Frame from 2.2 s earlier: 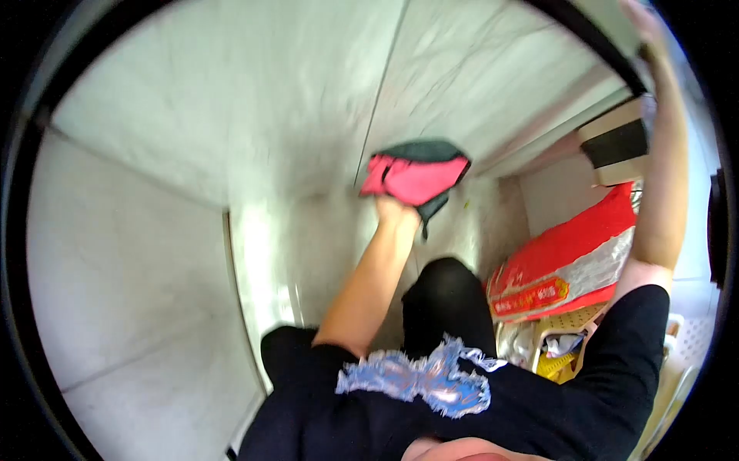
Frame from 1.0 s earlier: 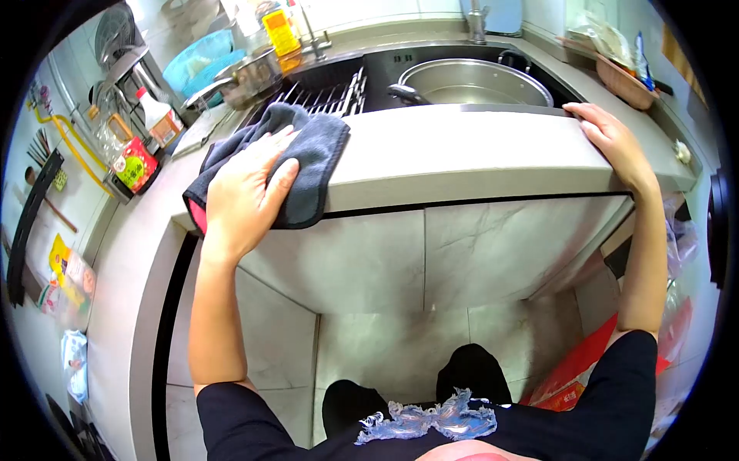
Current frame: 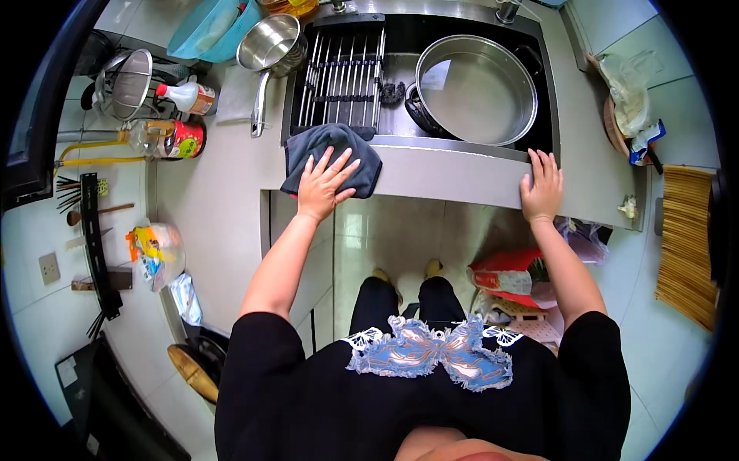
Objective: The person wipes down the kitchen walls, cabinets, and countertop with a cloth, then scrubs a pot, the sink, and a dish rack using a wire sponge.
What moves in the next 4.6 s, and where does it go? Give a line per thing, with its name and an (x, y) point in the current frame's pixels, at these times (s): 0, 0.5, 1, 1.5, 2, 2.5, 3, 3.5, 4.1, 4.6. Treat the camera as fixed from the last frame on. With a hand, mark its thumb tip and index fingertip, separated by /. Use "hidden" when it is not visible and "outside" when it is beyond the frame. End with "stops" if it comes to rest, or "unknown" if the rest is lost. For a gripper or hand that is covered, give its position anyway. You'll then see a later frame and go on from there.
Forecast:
gray and pink cloth: (331, 161) (335, 167) (329, 162) (319, 146) (452, 97) (444, 9) (436, 4) stops
black and steel dish rack: (343, 78) (343, 78) (343, 78) (343, 78) (343, 78) (343, 78) (350, 83) (357, 75) (373, 70) (365, 70)
left hand: (356, 192)/(359, 161) (353, 190)/(359, 161) (335, 150)/(333, 146) (287, 110)/(311, 113) (421, 44)/(440, 50) (333, 139)/(335, 125) (329, 138)/(333, 125) (329, 131)/(334, 115) (377, 119)/(365, 89) (385, 115)/(367, 82)
right hand: (528, 177)/(533, 151) (531, 178)/(533, 149) (532, 178)/(535, 148) (528, 157)/(531, 138) (434, 91)/(440, 79) outside (369, 107)/(393, 97) (393, 103)/(401, 93) (403, 104)/(431, 99) (370, 84)/(420, 73)

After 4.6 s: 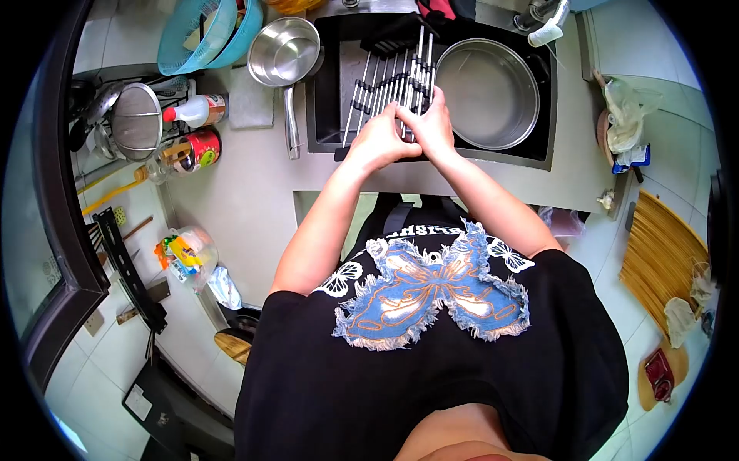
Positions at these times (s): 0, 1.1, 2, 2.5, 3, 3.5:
black and steel dish rack: (390, 92) (379, 100) (381, 75) (379, 92) (362, 90) (367, 86)
steel wire sponge: hidden (420, 92) (494, 98) (500, 99) (481, 87) (474, 9)
left hand: (417, 152)/(394, 107) (350, 159)/(341, 123) (364, 141)/(356, 102) (403, 111)/(402, 98) (410, 122)/(404, 101) outside
right hand: (397, 110)/(438, 90) (407, 104)/(406, 92) (490, 114)/(491, 103) (499, 105)/(494, 87) (482, 90)/(474, 73) (479, 11)/outside

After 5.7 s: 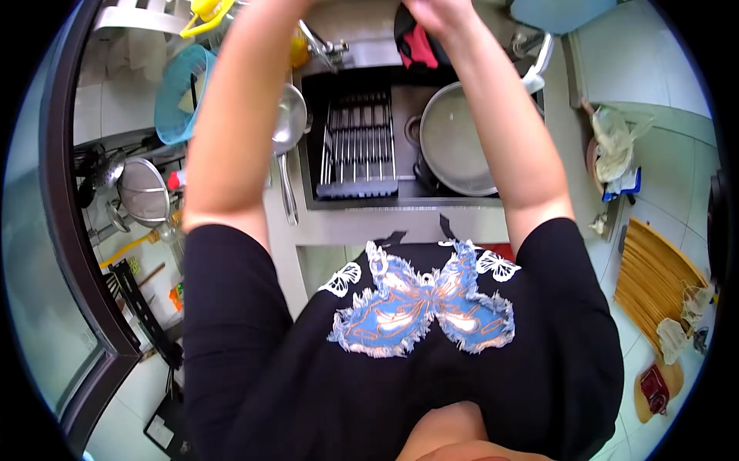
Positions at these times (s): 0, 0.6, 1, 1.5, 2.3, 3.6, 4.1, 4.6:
black and steel dish rack: (358, 144) (351, 133) (357, 156) (370, 129) (406, 135) (415, 131) (415, 127) (410, 124)
steel wire sponge: hidden (473, 149) (473, 160) (479, 127) (454, 109) (479, 115) (435, 127) (412, 167)
left hand: outside (371, 170)/(366, 160) (315, 153)/(320, 160) (275, 157)/(304, 155) (304, 148)/(332, 146) (320, 128)/(353, 139) (317, 123)/(348, 128) (309, 129)/(342, 134)
right hand: outside (475, 146)/(474, 132) (477, 158)/(476, 143) (475, 132)/(484, 109) (458, 121)/(451, 93) (471, 129)/(484, 95) (437, 133)/(425, 109) (417, 181)/(403, 169)

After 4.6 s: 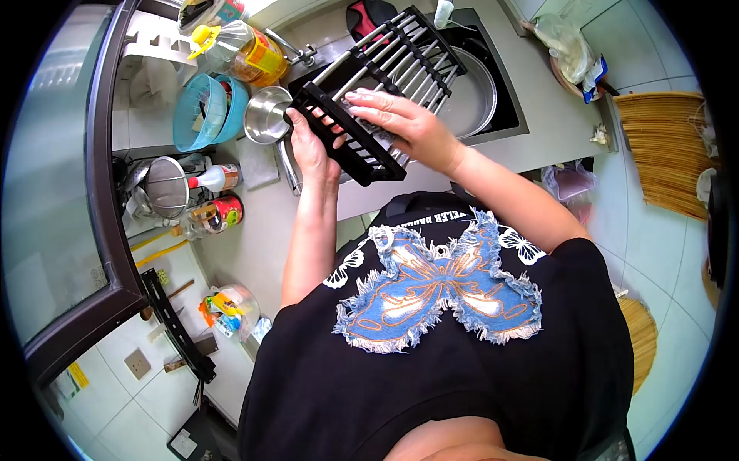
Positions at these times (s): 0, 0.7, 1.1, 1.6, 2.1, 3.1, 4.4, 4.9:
black and steel dish rack: (375, 96) (372, 103) (381, 112) (387, 110) (386, 117) (329, 152) (314, 177) (312, 189)
steel wire sponge: (367, 115) (383, 125) (395, 131) (435, 71) (447, 61) (380, 123) (372, 138) (372, 117)
left hand: (285, 111)/(315, 113) (326, 117)/(339, 125) (345, 127)/(344, 136) (352, 129)/(346, 136) (335, 146)/(327, 143) (334, 190)/(315, 187) (329, 203)/(309, 206) (313, 214)/(298, 213)
right hand: (382, 132)/(353, 113) (394, 129)/(358, 114) (405, 135)/(373, 128) (437, 75)/(423, 56) (452, 65)/(436, 48) (356, 127)/(361, 121) (346, 134)/(349, 136) (340, 109)/(345, 110)

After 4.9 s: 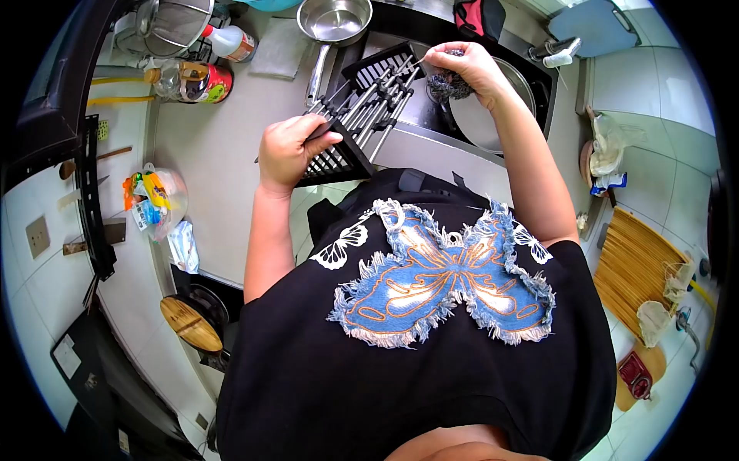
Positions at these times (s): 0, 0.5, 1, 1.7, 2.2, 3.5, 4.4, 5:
black and steel dish rack: (358, 111) (347, 119) (342, 118) (388, 92) (418, 93) (402, 98) (390, 95) (364, 108)
steel wire sponge: (448, 84) (459, 62) (448, 89) (448, 65) (467, 69) (449, 66) (443, 91) (450, 85)
left hand: (343, 137)/(322, 126) (329, 151)/(306, 144) (318, 156)/(293, 144) (340, 105)/(327, 106) (368, 97)/(351, 93) (359, 104)/(344, 98) (384, 133)/(359, 116) (354, 133)/(328, 124)
right hand: (426, 57)/(426, 60) (432, 40)/(437, 43) (442, 79)/(444, 70) (433, 63)/(430, 43) (457, 66)/(455, 49) (448, 63)/(446, 51) (433, 75)/(436, 73) (433, 61)/(434, 57)

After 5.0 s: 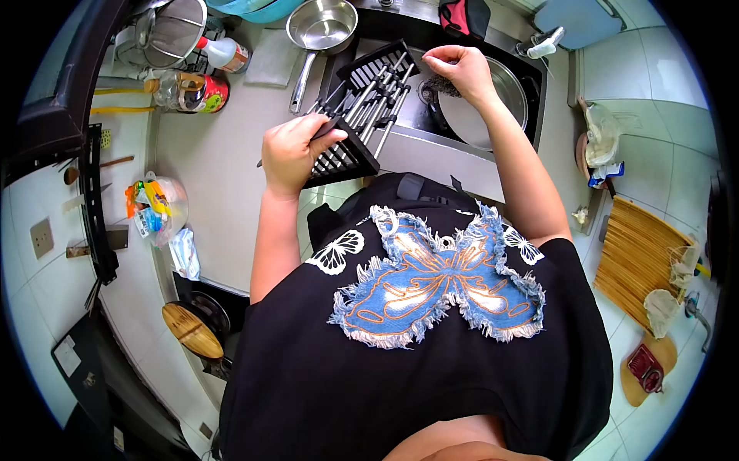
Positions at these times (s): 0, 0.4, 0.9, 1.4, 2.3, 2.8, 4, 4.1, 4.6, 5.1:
black and steel dish rack: (358, 109) (340, 120) (349, 123) (360, 119) (382, 122) (384, 121) (381, 99) (380, 100) (353, 91) (337, 70)
steel wire sponge: (443, 85) (434, 90) (436, 94) (446, 97) (463, 122) (471, 121) (445, 89) (449, 87) (449, 98) (412, 98)
left hand: (348, 134)/(324, 126) (327, 159)/(301, 151) (335, 163)/(310, 155) (350, 159)/(324, 137) (370, 163)/(352, 126) (366, 154)/(349, 118) (365, 122)/(339, 94) (366, 124)/(339, 96) (369, 160)/(344, 131) (351, 157)/(344, 135)
right hand: (426, 62)/(427, 59) (416, 71)/(424, 69) (423, 80)/(417, 65) (422, 84)/(404, 72) (443, 114)/(432, 106) (456, 118)/(438, 105) (431, 80)/(426, 72) (434, 76)/(431, 68) (426, 84)/(419, 79) (390, 89)/(384, 77)

